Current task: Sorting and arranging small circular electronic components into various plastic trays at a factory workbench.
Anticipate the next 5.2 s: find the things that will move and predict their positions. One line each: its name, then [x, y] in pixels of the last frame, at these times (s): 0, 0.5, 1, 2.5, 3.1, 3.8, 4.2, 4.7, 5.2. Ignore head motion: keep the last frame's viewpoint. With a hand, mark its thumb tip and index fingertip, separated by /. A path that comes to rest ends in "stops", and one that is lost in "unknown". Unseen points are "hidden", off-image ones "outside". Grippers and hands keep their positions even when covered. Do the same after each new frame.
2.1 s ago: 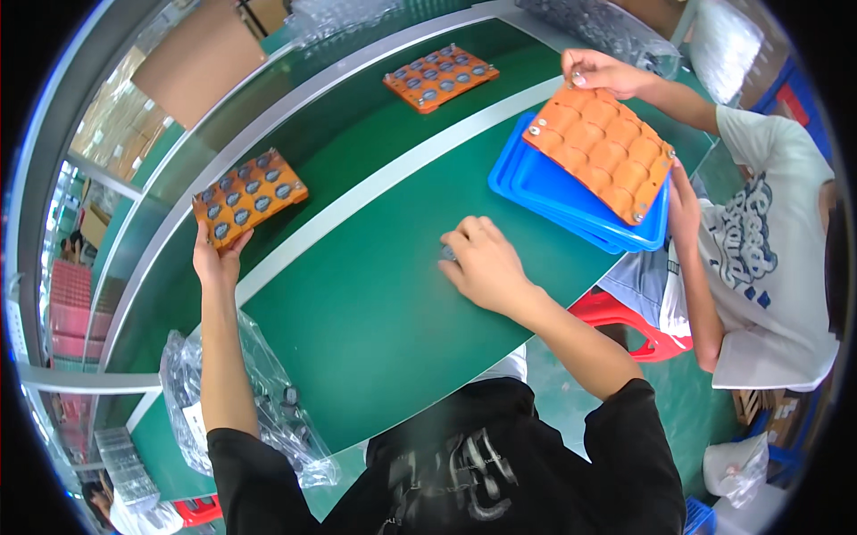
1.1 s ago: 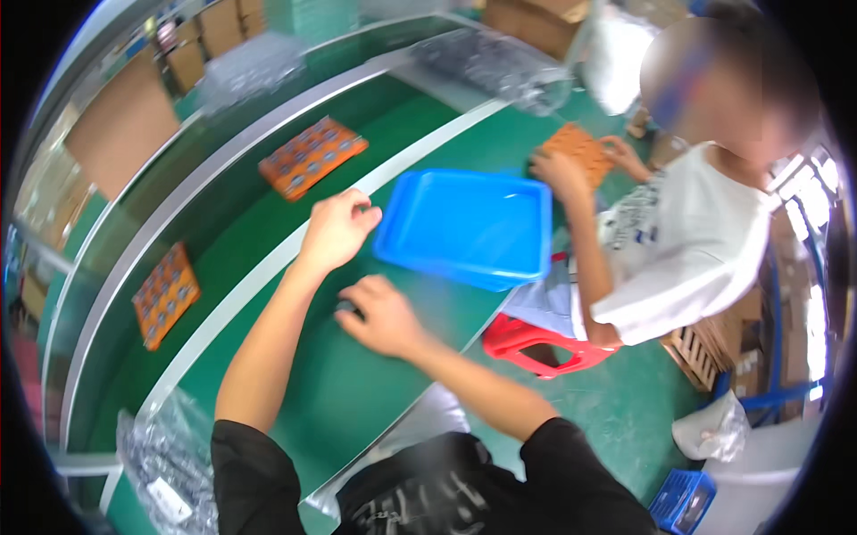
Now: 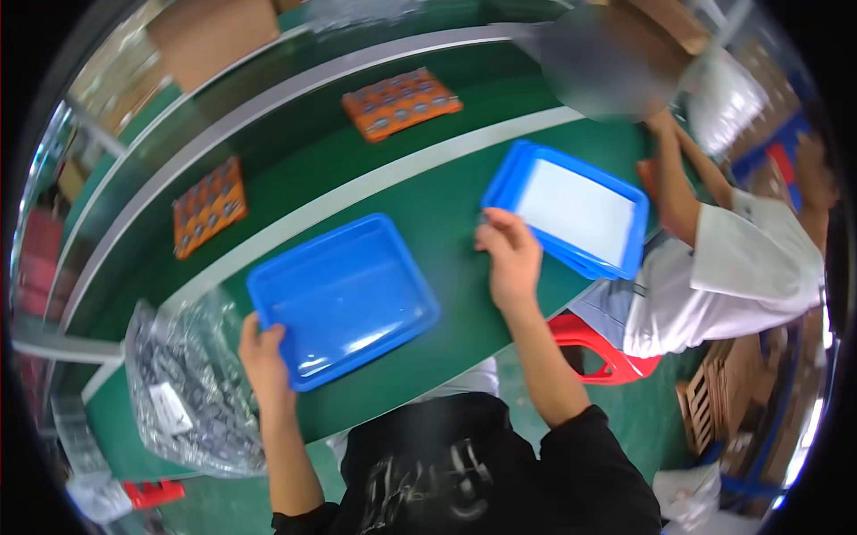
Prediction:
blue plastic tray: [343, 300] [367, 330] stops
small round gray component: hidden hidden hidden hidden [296, 333] [300, 325] [290, 325] [276, 324] [276, 324]
small round gray component: [482, 221] [318, 296] hidden hidden [297, 325] [295, 320] stops
small round gray component: hidden hidden hidden hidden hidden [380, 290] [376, 287] [372, 283] [357, 283]
left hand: [278, 328]/[272, 310] [264, 382]/[252, 355] [273, 414]/[262, 388] [309, 311]/[304, 286] [292, 338]/[289, 323] [298, 335]/[294, 321] [288, 327]/[292, 319] [234, 390]/[227, 369] [265, 449]/[259, 438]
right hand: [482, 229]/[482, 213] [338, 304]/[318, 288] [325, 308]/[310, 297] [328, 308]/[328, 297] [326, 334]/[314, 323] [329, 326]/[316, 319] [327, 315]/[312, 311] [350, 303]/[335, 292] [337, 309]/[325, 298]

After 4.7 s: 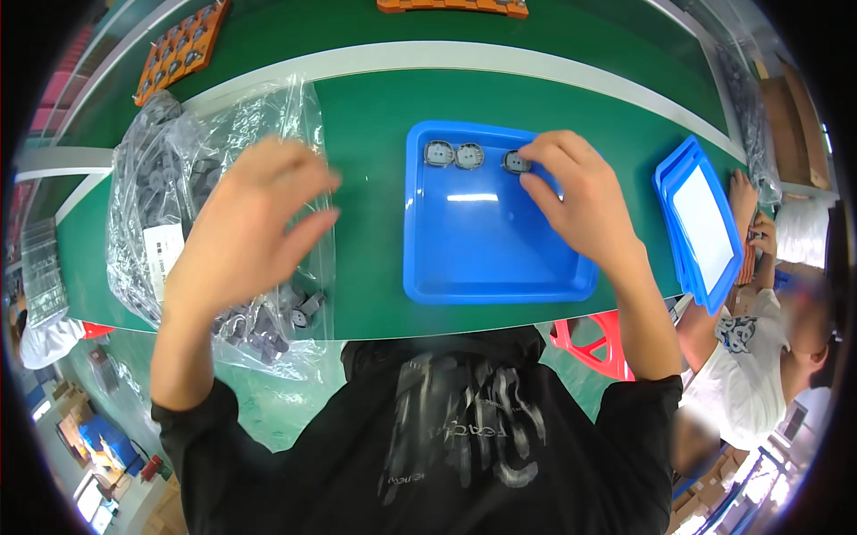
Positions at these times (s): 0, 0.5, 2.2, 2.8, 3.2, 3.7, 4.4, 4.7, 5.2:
small round gray component: [516, 162] [492, 154] [529, 150] stops
small round gray component: hidden hidden [491, 234] [509, 203] [520, 183] [532, 162] [552, 154] stops
small round gray component: hidden hidden [531, 203] [534, 196] [539, 179] [543, 163] [570, 158] stops
small round gray component: hidden hidden hidden [546, 203] hidden hidden [563, 224] [563, 219] [581, 164]
left hand: [319, 223]/[326, 189] [311, 312]/[312, 296] [479, 232]/[493, 220] [495, 203]/[517, 188] [508, 178]/[525, 161] [502, 166]/[511, 156] [511, 161]/[530, 135] [358, 180]/[367, 149] [203, 260]/[185, 235]
right hand: [532, 177]/[526, 157] [499, 172]/[495, 154] [546, 221]/[542, 198] [542, 202]/[549, 192] [540, 205]/[540, 185] [550, 178]/[554, 162] [550, 230]/[570, 205] [575, 241]/[574, 228] [592, 183]/[591, 172]

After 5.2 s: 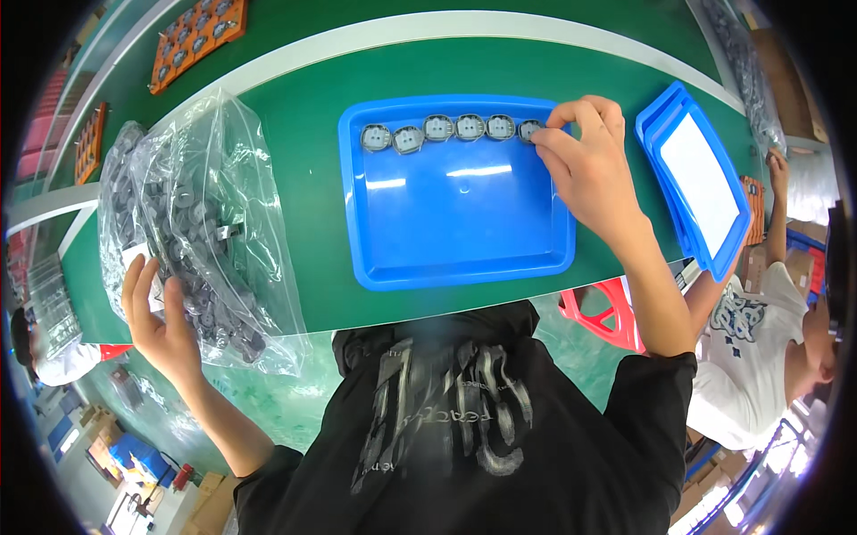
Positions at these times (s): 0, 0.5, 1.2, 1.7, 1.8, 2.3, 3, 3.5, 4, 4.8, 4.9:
clear plastic bag of components: [198, 234] [207, 230] [224, 208] [223, 191] stops
small round gray component: hidden hidden hidden hidden hidden hidden [328, 165] [330, 173] [415, 161] [415, 147] [415, 147]
small round gray component: hidden hidden hidden hidden hidden [529, 82] [609, 186] [611, 190] [510, 183] [440, 145] [442, 145]
small round gray component: hidden hidden hidden hidden hidden [531, 115] [622, 204] [629, 212] hidden hidden hidden
left hand: [166, 279]/[150, 260] [138, 310]/[129, 309] [165, 266]/[145, 264] [250, 231]/[254, 206] [248, 207]/[252, 190] [279, 171]/[279, 132] [329, 180]/[326, 145] [323, 192]/[320, 169] [405, 184]/[418, 167] [405, 166]/[410, 149] [395, 164]/[400, 143]
right hand: [546, 151]/[542, 138] [535, 142]/[532, 120] [310, 249]/[293, 228] [275, 192]/[261, 179] [275, 182]/[261, 169] [525, 98]/[487, 70] [604, 197]/[612, 160] [605, 203]/[619, 170] [511, 202]/[517, 168] [448, 164]/[452, 148] [454, 167]/[457, 146]

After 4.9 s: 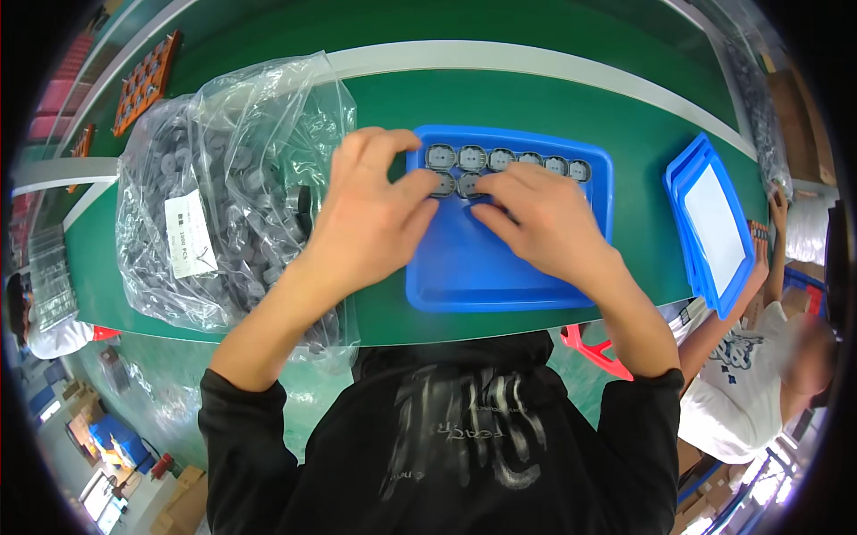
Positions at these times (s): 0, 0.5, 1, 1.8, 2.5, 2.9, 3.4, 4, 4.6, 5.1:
small round gray component: hidden hidden [296, 216] [375, 219] [502, 237] [509, 194] [501, 190] stops
small round gray component: hidden [654, 225] [637, 227] [631, 224] [577, 218] [536, 193] [528, 188] stops
left hand: [420, 201]/[428, 181] [286, 211]/[287, 176] [296, 224]/[298, 187] [364, 223]/[364, 202] [476, 264]/[487, 253] [495, 215]/[499, 208] [374, 217]/[382, 193] [307, 224]/[305, 218] [329, 248]/[342, 214] [349, 245]/[354, 215]
right hand: [480, 210]/[486, 188] [646, 231]/[649, 211] [643, 229]/[646, 216] [623, 226]/[639, 225] [582, 240]/[583, 228] [543, 211]/[543, 204] [558, 215]/[557, 192] [353, 221]/[342, 208] [631, 241]/[648, 237] [628, 248]/[636, 239]

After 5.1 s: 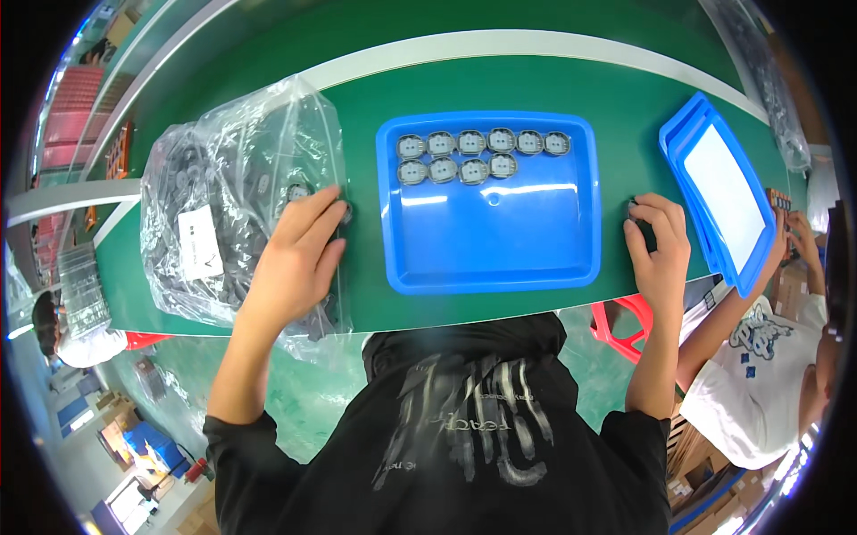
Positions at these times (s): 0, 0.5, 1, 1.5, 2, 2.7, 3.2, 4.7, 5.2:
clear plastic bag of components: [244, 214] [244, 214] [244, 214] [244, 214] [222, 238] [213, 235] [226, 222] stops
small round gray component: [344, 213] [484, 199] [535, 173] [522, 168] stops
small round gray component: [635, 207] [603, 189] [554, 173] stops
small round gray component: hidden hidden hidden hidden hidden [257, 151] [464, 99] [626, 205] [626, 207]
left hand: [338, 239]/[338, 210] [462, 213]/[467, 206] [519, 195]/[517, 189] [385, 191]/[392, 163] [213, 240]/[209, 228] [259, 207]/[251, 210] [274, 159]/[269, 134] [313, 220]/[313, 198] [313, 216]/[303, 211]
right hand: [630, 224]/[637, 213] [614, 205]/[619, 192] [568, 187]/[568, 183] [574, 184]/[572, 163] [294, 239]/[266, 218] [252, 154]/[260, 151] [468, 77]/[475, 105] [632, 221]/[631, 203] [631, 222]/[633, 205]

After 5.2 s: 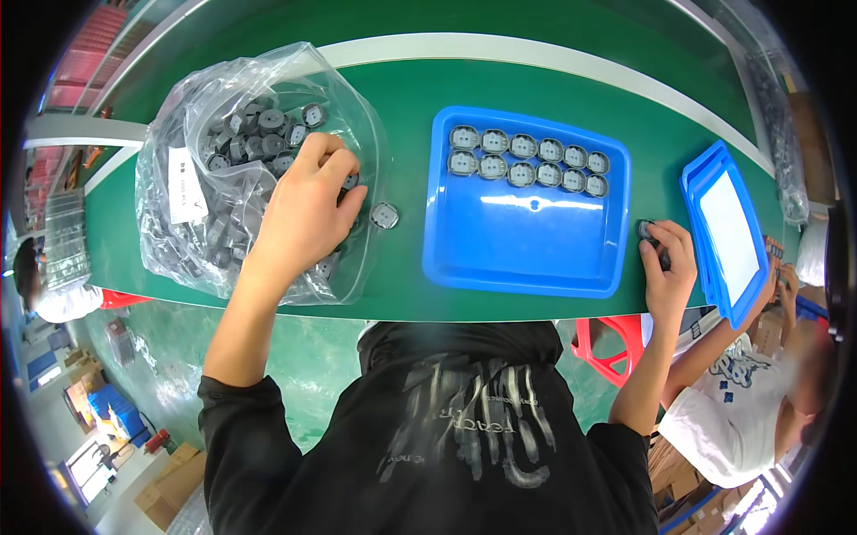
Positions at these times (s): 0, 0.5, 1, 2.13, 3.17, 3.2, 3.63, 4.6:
small round gray component: [349, 181] [462, 194] [459, 188] [458, 187] [458, 187] [458, 187] [458, 187] hidden
small round gray component: [645, 230] [499, 213] [485, 190] [488, 189] [488, 189] [488, 189] [488, 189] hidden
small round gray component: [384, 215] hidden hidden [408, 210] [516, 198] [517, 196] [516, 196] hidden
small round gray component: [664, 258] hidden hidden [650, 255] [627, 220] [609, 219] [542, 197] hidden
left hand: [355, 186]/[347, 179] [446, 219]/[448, 213] [437, 205]/[440, 196] [401, 228]/[412, 204] [504, 213]/[518, 195] [506, 215]/[521, 195] [304, 219]/[303, 193] [330, 210]/[331, 192]
right hand: [647, 244]/[651, 229] [507, 232]/[506, 221] [496, 211]/[497, 194] [642, 256]/[651, 246] [623, 239]/[632, 235] [609, 236]/[618, 232] [550, 216]/[553, 205] [449, 205]/[423, 165]

